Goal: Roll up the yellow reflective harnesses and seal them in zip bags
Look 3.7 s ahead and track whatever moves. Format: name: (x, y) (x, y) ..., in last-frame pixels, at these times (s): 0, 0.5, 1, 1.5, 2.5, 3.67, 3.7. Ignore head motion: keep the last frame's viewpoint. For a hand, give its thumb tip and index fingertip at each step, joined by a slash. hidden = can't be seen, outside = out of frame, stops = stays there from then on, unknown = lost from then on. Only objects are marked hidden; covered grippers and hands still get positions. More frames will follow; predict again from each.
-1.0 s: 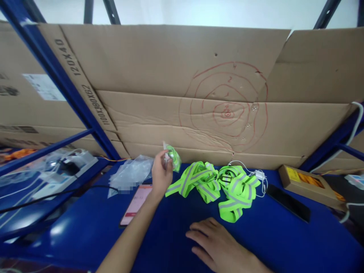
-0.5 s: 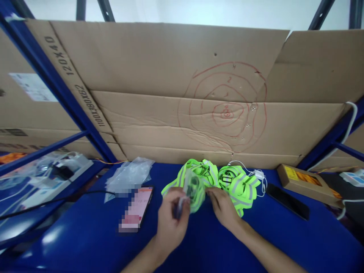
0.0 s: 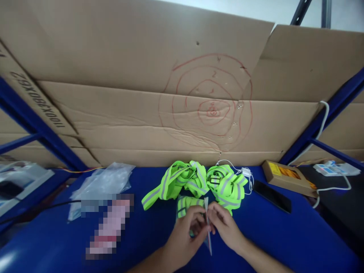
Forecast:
clear plastic zip bag: (196, 210) (195, 209) (194, 210) (194, 210) (203, 177) (156, 164) (148, 161)
yellow reflective harness: (189, 207) (189, 205) (189, 206) (190, 207) (212, 172) (209, 162) (209, 162)
left hand: (208, 227)/(207, 216) (205, 227)/(206, 215) (207, 228)/(205, 227) (201, 231)/(202, 236) (171, 195)/(172, 197) (144, 175)/(132, 165) (136, 175)/(125, 165)
right hand: (208, 211)/(208, 220) (207, 217)/(204, 220) (208, 220)/(204, 222) (209, 228)/(212, 237) (221, 168)/(226, 162) (209, 181)/(211, 166) (210, 185)/(211, 170)

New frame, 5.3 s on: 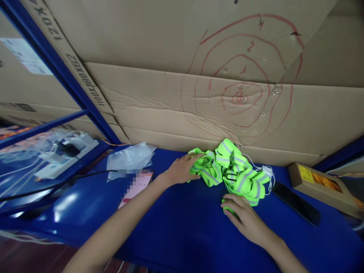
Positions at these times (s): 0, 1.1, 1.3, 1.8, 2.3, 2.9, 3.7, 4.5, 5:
yellow reflective harness: (200, 165) (189, 198) (192, 201) (197, 204) (203, 201) (201, 200) (220, 216) (238, 232) (232, 231)
left hand: (199, 170)/(197, 155) (204, 209)/(214, 202) (213, 225)/(221, 219) (207, 193)/(207, 193) (209, 229)/(218, 217) (216, 225)/(220, 212) (120, 151)/(141, 153) (153, 166)/(150, 164) (141, 187)/(136, 185)
right hand: (228, 212)/(221, 208) (217, 227)/(215, 213) (227, 213)/(229, 205) (229, 219)/(228, 222) (236, 215)/(227, 204) (231, 218)/(219, 203) unknown

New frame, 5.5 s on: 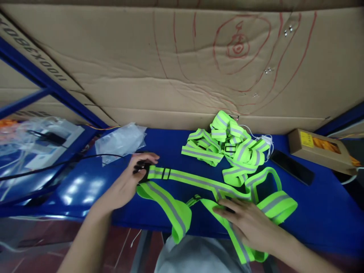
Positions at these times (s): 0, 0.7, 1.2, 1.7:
yellow reflective harness: (219, 197) (227, 190) (229, 196) (231, 196)
left hand: (145, 167)/(153, 160) (144, 159)/(143, 155) (150, 166)/(158, 166) unknown
right hand: (234, 222)/(212, 212) (258, 209)/(238, 205) (260, 206)/(241, 204) (257, 206)/(251, 206)

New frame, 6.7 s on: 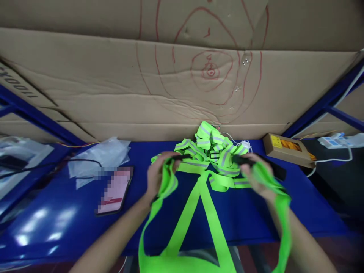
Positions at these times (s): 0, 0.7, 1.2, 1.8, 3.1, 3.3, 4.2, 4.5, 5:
yellow reflective harness: (204, 205) (199, 205) (197, 205) (206, 208) (199, 206) (201, 204) (202, 205) (204, 203) (196, 210)
left hand: (179, 159)/(176, 156) (197, 178)/(196, 176) (200, 185)/(200, 181) (203, 211)/(208, 171) (200, 185)/(203, 189) (201, 185)/(206, 184) (210, 201)/(215, 192) (211, 206)/(219, 199) (197, 174)/(217, 194)
right hand: (234, 165)/(233, 163) (215, 181)/(216, 186) (211, 186)/(210, 192) (212, 181)/(208, 174) (210, 171)/(206, 174) (210, 175)/(204, 177) (212, 183)/(206, 174) (210, 181)/(213, 177) (211, 183)/(199, 173)

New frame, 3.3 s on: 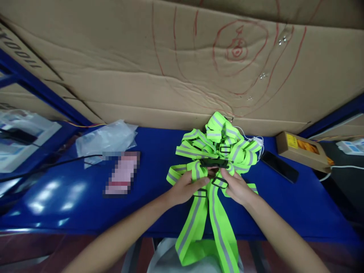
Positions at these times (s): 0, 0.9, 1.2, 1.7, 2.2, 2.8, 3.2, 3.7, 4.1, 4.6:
yellow reflective harness: (209, 197) (210, 198) (213, 197) (206, 204) (208, 196) (207, 196) (206, 198) (205, 200) (210, 202) (211, 203)
left hand: (211, 179)/(215, 178) (220, 196)/(224, 187) (222, 202)/(228, 194) (211, 168)/(228, 190) (211, 189)/(221, 187) (215, 188)/(227, 187) (216, 192)/(229, 194) (220, 195)/(224, 190) (225, 205)/(232, 204) (210, 203)/(234, 204)
right hand: (220, 170)/(212, 170) (224, 178)/(215, 168) (222, 176)/(224, 172) (223, 178)/(211, 166) (225, 173)/(214, 171) (231, 177)/(218, 160) (229, 194)/(220, 174) (220, 192)/(216, 180) (216, 192)/(208, 181) (224, 193)/(210, 178)

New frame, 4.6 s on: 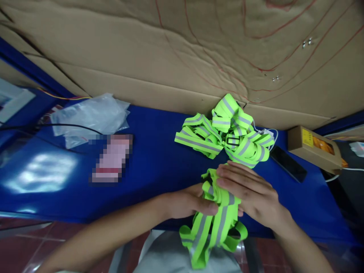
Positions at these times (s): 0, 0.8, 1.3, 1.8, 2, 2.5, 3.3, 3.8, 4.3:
yellow reflective harness: (217, 209) (218, 198) (230, 194) (266, 170) (278, 176) (260, 168) (241, 161) (258, 156) (264, 151)
left hand: (219, 214)/(244, 209) (220, 200)/(229, 191) (219, 192)/(233, 203) (219, 179)/(223, 173) (215, 167)/(210, 172) (212, 185)/(220, 170) (216, 172)/(208, 164) (200, 165)/(195, 132) (192, 158)/(201, 144)
right hand: (234, 197)/(220, 180) (223, 190)/(216, 169) (250, 168)/(245, 155) (311, 153)/(307, 143) (325, 167)/(323, 160) (302, 143)/(297, 133) (277, 143)/(271, 135) (306, 140)/(297, 128) (309, 141)/(300, 128)

